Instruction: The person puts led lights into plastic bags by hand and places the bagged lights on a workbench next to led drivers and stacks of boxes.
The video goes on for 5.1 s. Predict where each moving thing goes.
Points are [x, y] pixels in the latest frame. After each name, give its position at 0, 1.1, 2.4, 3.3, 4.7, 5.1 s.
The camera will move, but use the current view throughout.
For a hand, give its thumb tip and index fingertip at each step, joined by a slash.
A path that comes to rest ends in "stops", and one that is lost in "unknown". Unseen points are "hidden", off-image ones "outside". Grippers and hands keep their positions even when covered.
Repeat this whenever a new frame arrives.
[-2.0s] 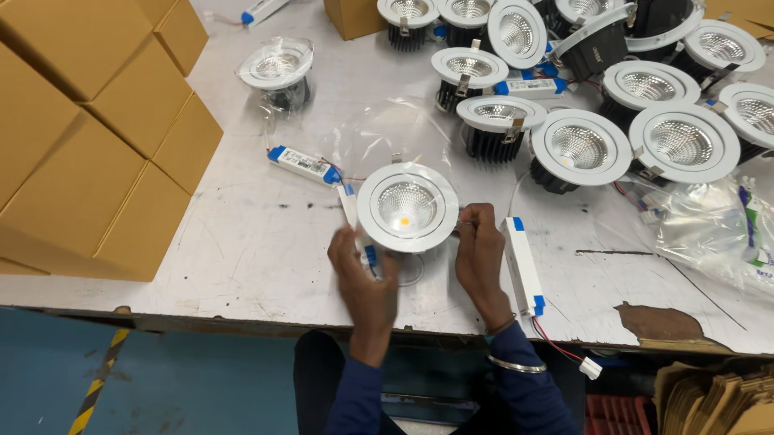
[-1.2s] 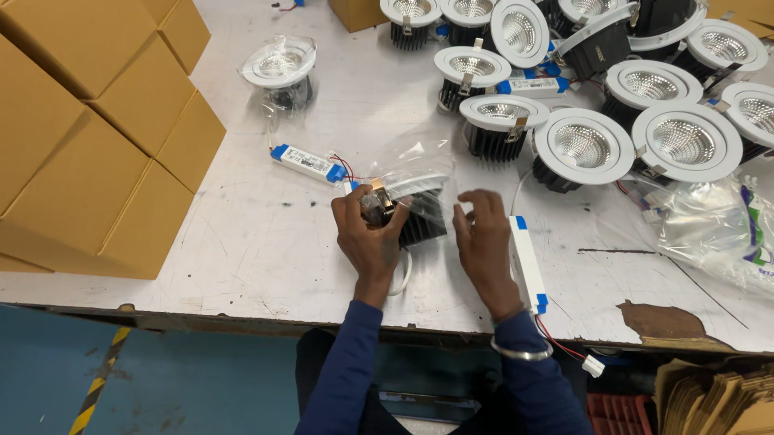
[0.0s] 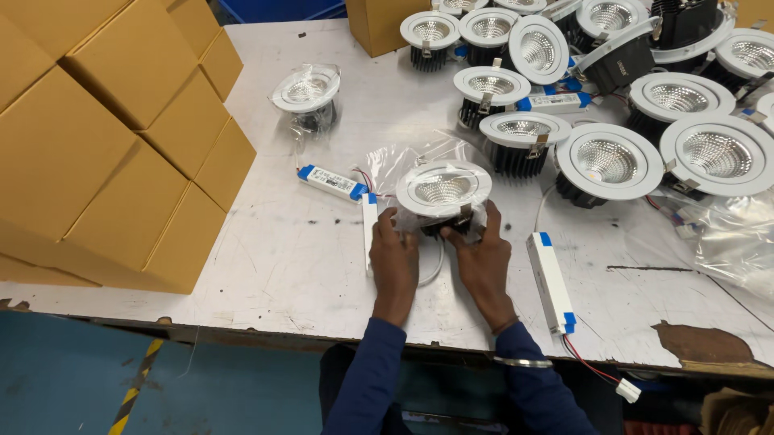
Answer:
white LED downlight: [443, 197] [464, 186] [403, 187] [341, 110] [338, 121] [338, 121]
clear plastic bag: [423, 172] [454, 167] [406, 187] [343, 123] [340, 134] [340, 134]
long white LED driver: [369, 224] [375, 203] hidden [356, 201] stops
white LED downlight: [524, 140] [524, 140] [524, 140] [524, 140] [412, 271] [425, 267]
long white LED driver: [551, 283] [551, 283] [551, 283] [551, 283] [587, 236] [600, 238]
short blue-ended LED driver: [554, 103] [554, 103] [554, 103] [554, 103] [547, 181] [541, 160]
short blue-ended LED driver: [331, 182] [331, 182] [331, 182] [282, 130] [285, 145] [285, 145]
left hand: [411, 229]/[394, 209] [410, 217]/[398, 204] [431, 223]/[388, 201] [325, 131]/[315, 106] [347, 302]/[370, 276] [432, 312]/[396, 268]
right hand: [442, 230]/[485, 199] [448, 203]/[487, 184] [459, 185]/[459, 178] [464, 273]/[467, 263] [570, 249]/[573, 229] [670, 235]/[731, 219]

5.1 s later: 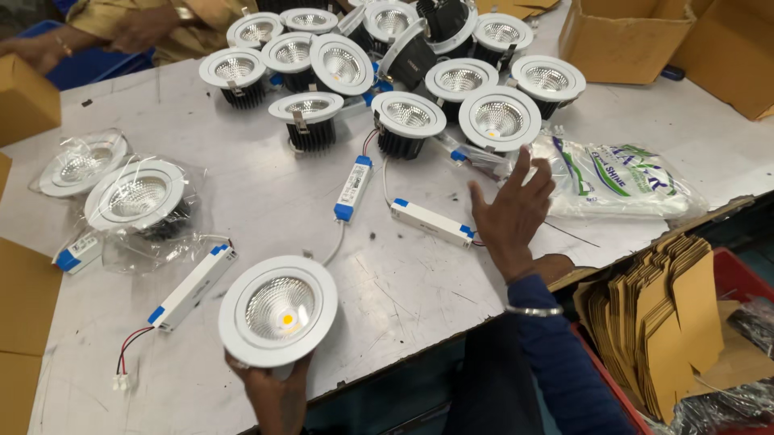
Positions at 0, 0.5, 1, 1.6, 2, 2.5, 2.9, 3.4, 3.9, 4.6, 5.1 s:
white LED downlight: [278, 311] [301, 267] stops
clear plastic bag: hidden [439, 165] [395, 210] [237, 286] [203, 396] [276, 367] [293, 376] [262, 327] [273, 288] [267, 261] [249, 305]
left hand: [313, 347]/[256, 322] [291, 317]/[244, 288] [340, 276]/[298, 240] [236, 337]/[241, 329] [258, 315]/[257, 347] [273, 290]/[250, 322] [274, 288]/[240, 319] [215, 292]/[167, 289] [183, 268]/[174, 271] [311, 345]/[321, 346] [206, 334]/[204, 328]
right hand: [478, 188]/[510, 161] [497, 170]/[487, 152] [471, 182]/[452, 152] [287, 228]/[299, 186] [266, 361]/[263, 328] [278, 354]/[273, 327] [311, 293]/[308, 277] [320, 247]/[313, 248] [316, 239]/[331, 240] [261, 244]/[241, 216] [210, 281]/[217, 228]

